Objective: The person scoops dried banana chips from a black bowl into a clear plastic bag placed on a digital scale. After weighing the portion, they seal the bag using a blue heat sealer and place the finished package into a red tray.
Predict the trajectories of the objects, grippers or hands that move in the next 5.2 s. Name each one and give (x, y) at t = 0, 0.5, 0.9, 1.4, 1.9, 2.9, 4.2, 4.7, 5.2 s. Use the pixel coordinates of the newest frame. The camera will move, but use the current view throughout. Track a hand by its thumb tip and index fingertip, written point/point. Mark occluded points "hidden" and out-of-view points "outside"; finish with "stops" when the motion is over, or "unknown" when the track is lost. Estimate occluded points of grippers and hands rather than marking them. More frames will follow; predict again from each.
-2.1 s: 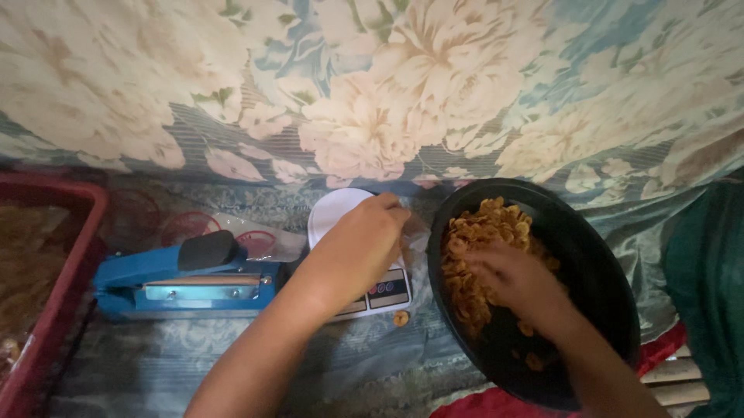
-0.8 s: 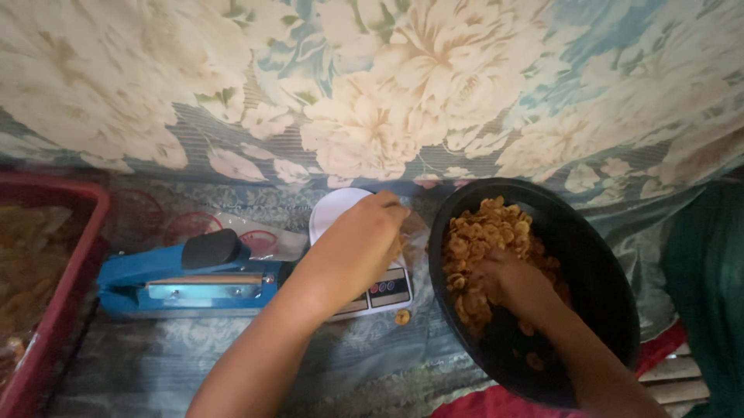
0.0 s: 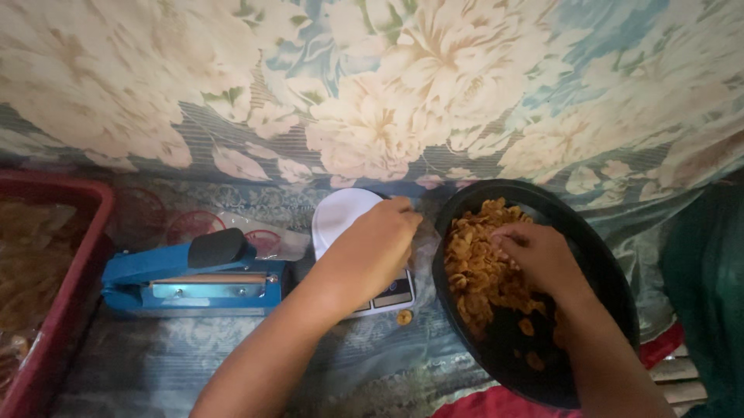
right hand: (500, 240)/(497, 236) (461, 253)/(463, 245) (494, 231)/(498, 220) (478, 276)/(475, 257) (500, 253)/(496, 230) (445, 243)/(444, 225) (457, 243)/(456, 226) (483, 270)/(500, 269) (498, 237)/(496, 220)

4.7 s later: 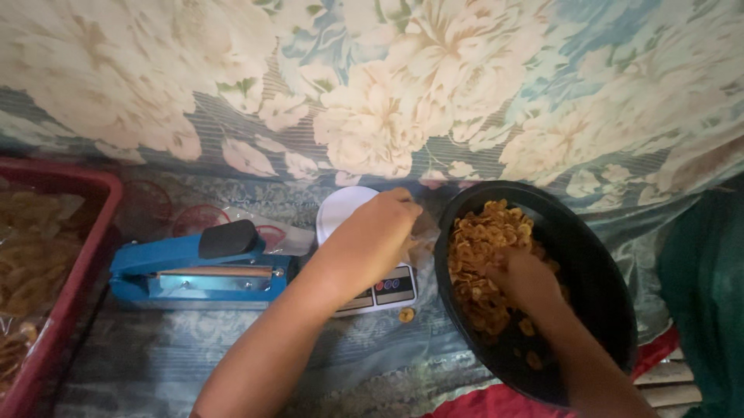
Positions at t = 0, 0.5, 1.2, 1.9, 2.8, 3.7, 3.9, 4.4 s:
right hand: (485, 270)/(502, 269) (501, 233)/(499, 217) (486, 342)/(491, 289) (496, 254)/(485, 236) (510, 247)/(499, 235) (514, 247)/(511, 235) (511, 248)/(507, 239) (471, 256)/(473, 235)

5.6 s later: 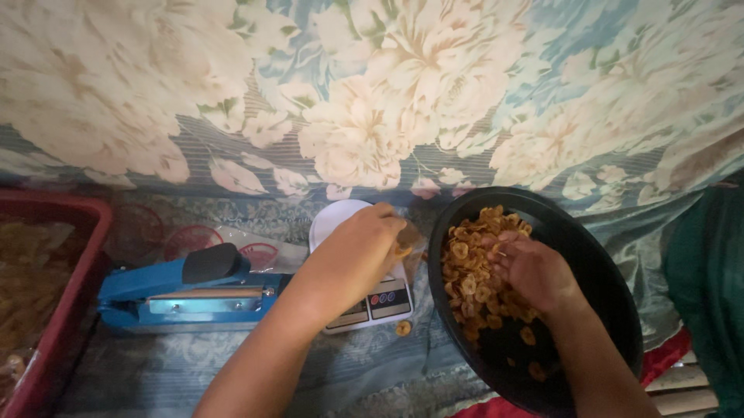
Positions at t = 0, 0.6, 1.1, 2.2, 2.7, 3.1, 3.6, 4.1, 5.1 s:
right hand: (519, 243)/(506, 239) (508, 255)/(490, 240) (498, 260)/(492, 246) (510, 256)/(498, 243) (516, 260)/(510, 245) (500, 247)/(494, 238) (421, 242)/(419, 222) (473, 296)/(474, 278) (424, 247)/(422, 229)

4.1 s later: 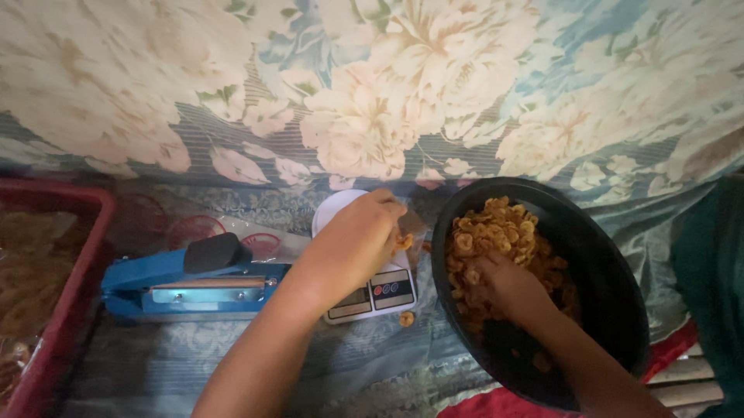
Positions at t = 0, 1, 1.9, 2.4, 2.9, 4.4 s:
clear plastic bag of banana chips: (409, 235) (413, 241) (380, 226) (375, 232) (377, 232) (393, 236)
left hand: (392, 239)/(401, 223) (403, 246)/(406, 238) (370, 234)/(374, 232) (365, 224)/(362, 220) (368, 231)/(363, 224) (395, 212)/(392, 203)
right hand: (478, 288)/(479, 270) (431, 238)/(429, 220) (470, 252)/(480, 249) (490, 250)/(495, 240) (425, 258)/(434, 255) (454, 236)/(449, 222)

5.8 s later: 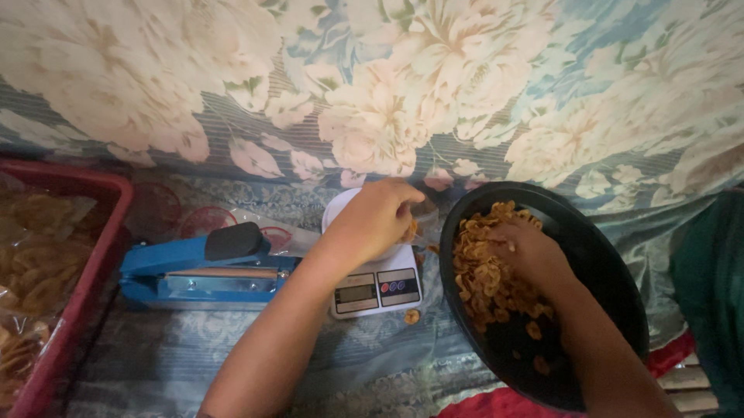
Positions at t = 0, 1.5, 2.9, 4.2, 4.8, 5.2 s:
clear plastic bag of banana chips: (415, 222) (420, 221) (416, 234) (410, 229) (394, 216) (387, 227)
left hand: (407, 207)/(419, 196) (412, 206)/(424, 197) (411, 216)/(426, 206) (405, 211)/(421, 200) (388, 222)/(404, 205) (384, 229)/(388, 229)
right hand: (492, 248)/(495, 240) (531, 323)/(538, 323) (450, 219)/(440, 200) (493, 236)/(488, 220) (456, 218)/(451, 204) (467, 227)/(462, 215)

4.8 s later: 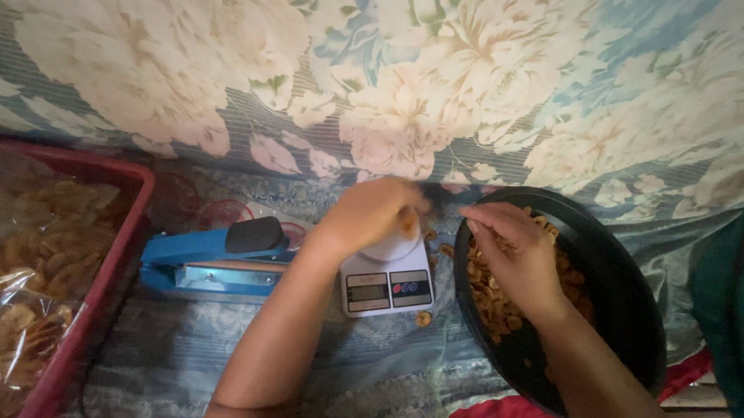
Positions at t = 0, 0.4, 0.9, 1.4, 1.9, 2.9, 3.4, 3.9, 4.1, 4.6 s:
clear plastic bag of banana chips: (412, 218) (403, 229) (404, 230) (381, 208) (388, 204) (423, 220) (461, 228) (446, 215) (461, 194) (462, 191)
left hand: (405, 224)/(421, 208) (401, 231)/(404, 231) (404, 224)/(393, 219) (409, 263)/(413, 229) (399, 233)/(396, 207) (424, 179)/(418, 163) (449, 235)/(441, 216) (451, 188)/(443, 174) (457, 186)/(424, 118) (444, 166)/(446, 163)
right hand: (475, 223)/(470, 209) (484, 233)/(480, 221) (514, 234)/(510, 229) (485, 249)/(476, 234) (430, 273)/(413, 248) (459, 213)/(469, 208) (491, 202)/(501, 193) (481, 207)/(474, 185) (501, 183)/(485, 181) (498, 178)/(492, 168)

